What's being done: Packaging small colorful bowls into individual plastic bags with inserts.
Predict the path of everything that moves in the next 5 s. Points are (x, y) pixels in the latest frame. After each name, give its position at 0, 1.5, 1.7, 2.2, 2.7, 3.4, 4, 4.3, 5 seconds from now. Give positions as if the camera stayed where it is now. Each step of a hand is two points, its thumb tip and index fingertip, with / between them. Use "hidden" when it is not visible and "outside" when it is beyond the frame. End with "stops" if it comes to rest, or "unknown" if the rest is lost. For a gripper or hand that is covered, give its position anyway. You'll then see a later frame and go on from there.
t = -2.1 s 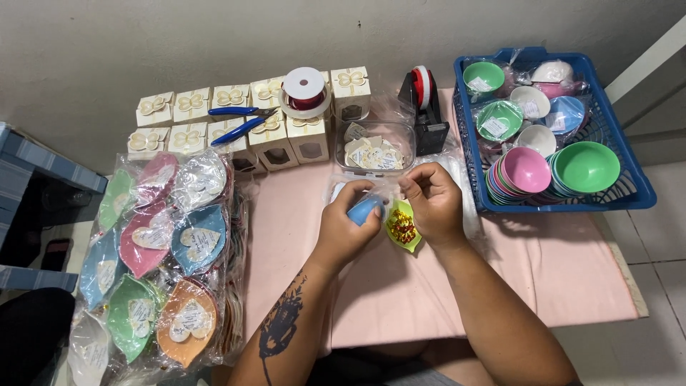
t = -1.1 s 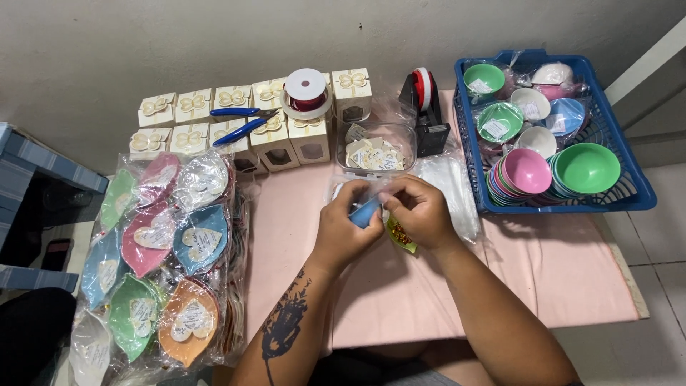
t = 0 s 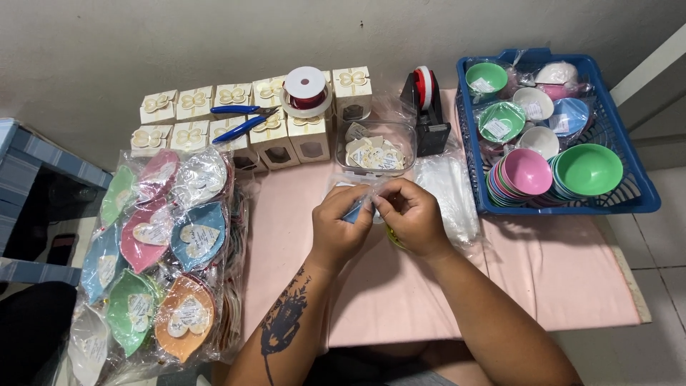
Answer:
small blue bowl in clear plastic bag: (355, 211) (341, 206) (339, 207) (343, 206) (346, 208) (363, 226) (367, 232) (363, 224) (366, 205)
left hand: (370, 202)/(374, 191) (341, 182)/(356, 186) (341, 182)/(355, 187) (349, 180)/(364, 191) (364, 200)/(366, 189) (373, 212)/(384, 210) (387, 225)/(392, 223) (377, 214)/(380, 207) (363, 193)/(365, 181)
right hand: (373, 198)/(375, 193) (351, 221)/(341, 198) (352, 219)/(341, 196) (358, 217)/(347, 196) (382, 214)/(354, 196) (369, 216)/(363, 194) (378, 198)/(376, 203) (374, 204)/(373, 202) (379, 191)/(379, 192)

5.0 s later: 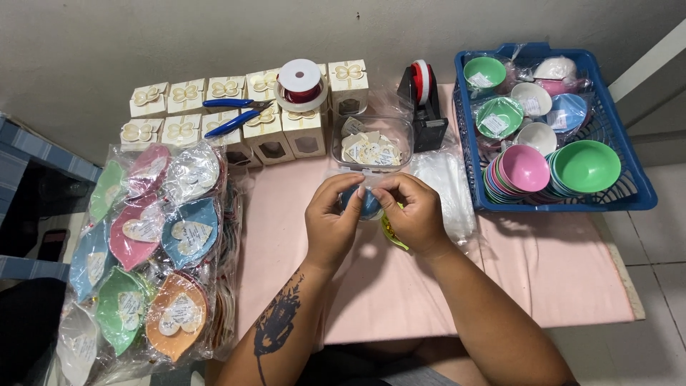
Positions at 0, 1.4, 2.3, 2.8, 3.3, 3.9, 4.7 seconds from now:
small blue bowl in clear plastic bag: (362, 202) (370, 216) (366, 244) (362, 254) (362, 245) (364, 238) (366, 200)
left hand: (359, 189)/(362, 177) (373, 210)/(369, 210) (377, 235)/(397, 239) (378, 241)/(385, 253) (384, 241)/(393, 241) (389, 224)/(398, 223) (385, 214)/(381, 189)
right hand: (376, 187)/(376, 188) (376, 194)/(374, 198) (380, 222)/(381, 215) (382, 228)/(376, 235) (376, 230)/(373, 228) (379, 215)/(375, 213) (387, 187)/(385, 185)

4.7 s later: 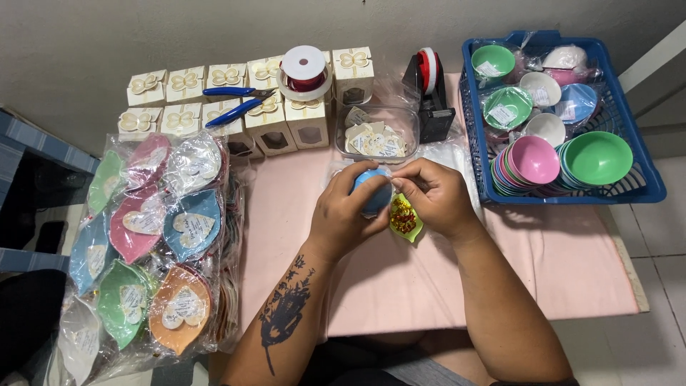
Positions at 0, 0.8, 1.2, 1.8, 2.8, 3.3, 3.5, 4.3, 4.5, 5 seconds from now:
small blue bowl in clear plastic bag: (373, 191) (370, 220) (363, 224) (375, 185) (364, 193) (373, 191) (368, 200) (380, 222) (379, 219) (374, 217)
left hand: (392, 205)/(388, 179) (369, 198)/(389, 207) (364, 192)/(388, 212) (392, 211)/(398, 176) (346, 167)/(358, 172) (381, 200)/(388, 180) (374, 198)/(377, 184) (392, 201)/(394, 211) (389, 198)/(391, 208) (383, 200)/(386, 205)
right hand: (394, 178)/(392, 175) (391, 195)/(389, 197) (389, 199)/(386, 199) (403, 177)/(398, 178) (391, 189)/(388, 186) (390, 191)/(386, 191) (384, 188)/(381, 187) (395, 183)/(392, 183) (406, 172)/(401, 170) (383, 197)/(380, 190)

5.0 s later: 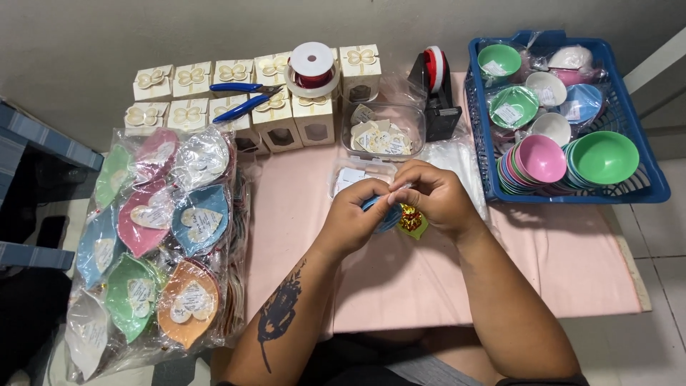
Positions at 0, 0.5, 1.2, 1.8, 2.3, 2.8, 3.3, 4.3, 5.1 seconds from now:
small blue bowl in clear plastic bag: (383, 212) (389, 220) (382, 227) (384, 225) (383, 220) (367, 197) (372, 200) (376, 206) (376, 211)
left hand: (393, 195)/(395, 201) (393, 193)/(401, 201) (397, 199)/(406, 206) (390, 190)/(402, 205) (394, 195)/(396, 202) (370, 175)/(374, 179) (375, 176)/(380, 182) (380, 182)/(386, 187) (381, 179)/(387, 189)
right hand: (392, 193)/(390, 186) (400, 182)/(398, 184) (405, 187)/(400, 191) (404, 184)/(398, 186) (403, 182)/(397, 185) (411, 192)/(407, 188) (408, 209)/(405, 202) (412, 196)/(409, 190) (407, 193)/(410, 186)

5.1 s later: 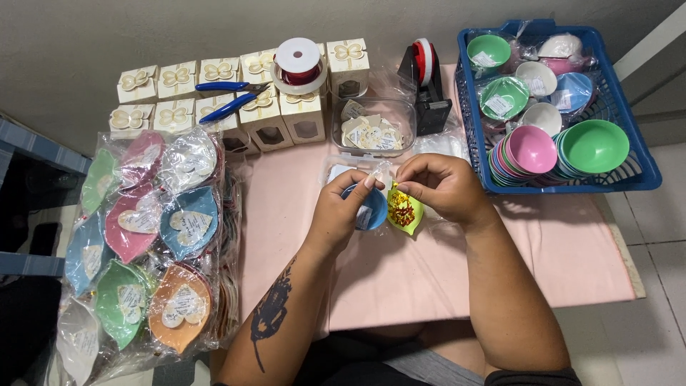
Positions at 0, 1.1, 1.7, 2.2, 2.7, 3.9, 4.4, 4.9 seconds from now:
gold twist tie: (397, 184) (383, 190) (381, 190) (388, 195) (387, 185) (383, 185) (382, 182) (383, 179)
left hand: (371, 176)/(377, 186) (373, 178)/(379, 183) (373, 177)/(378, 181) (384, 194)/(389, 201) (381, 190)/(385, 191) (379, 188)/(379, 184) (378, 189)/(376, 181) (378, 182)/(381, 177)
right hand: (399, 188)/(401, 181) (384, 192)/(390, 188) (389, 192)/(386, 186) (392, 199)/(396, 159) (393, 190)/(393, 178) (391, 188)/(389, 177) (388, 184)/(387, 172) (388, 178)/(388, 174)

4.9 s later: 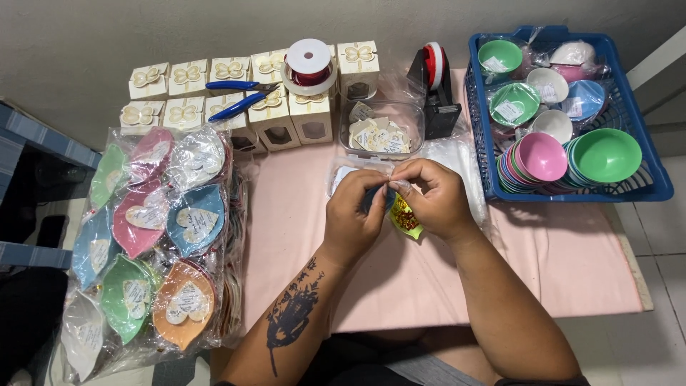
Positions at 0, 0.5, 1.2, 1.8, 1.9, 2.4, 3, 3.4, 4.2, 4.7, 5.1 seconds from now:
small blue bowl in clear plastic bag: (376, 198) (376, 206) (377, 210) (377, 210) (377, 211) (378, 213) (378, 215) (365, 204) (370, 202) stops
left hand: (383, 186)/(386, 180) (390, 190)/(381, 187) (382, 182)/(377, 188) (382, 182)/(377, 189) (383, 182)/(377, 189) (384, 186)/(379, 192) (382, 184)/(377, 190) (385, 189)/(379, 191) (383, 185)/(382, 188) (383, 187)/(379, 180) (387, 189)/(385, 182)

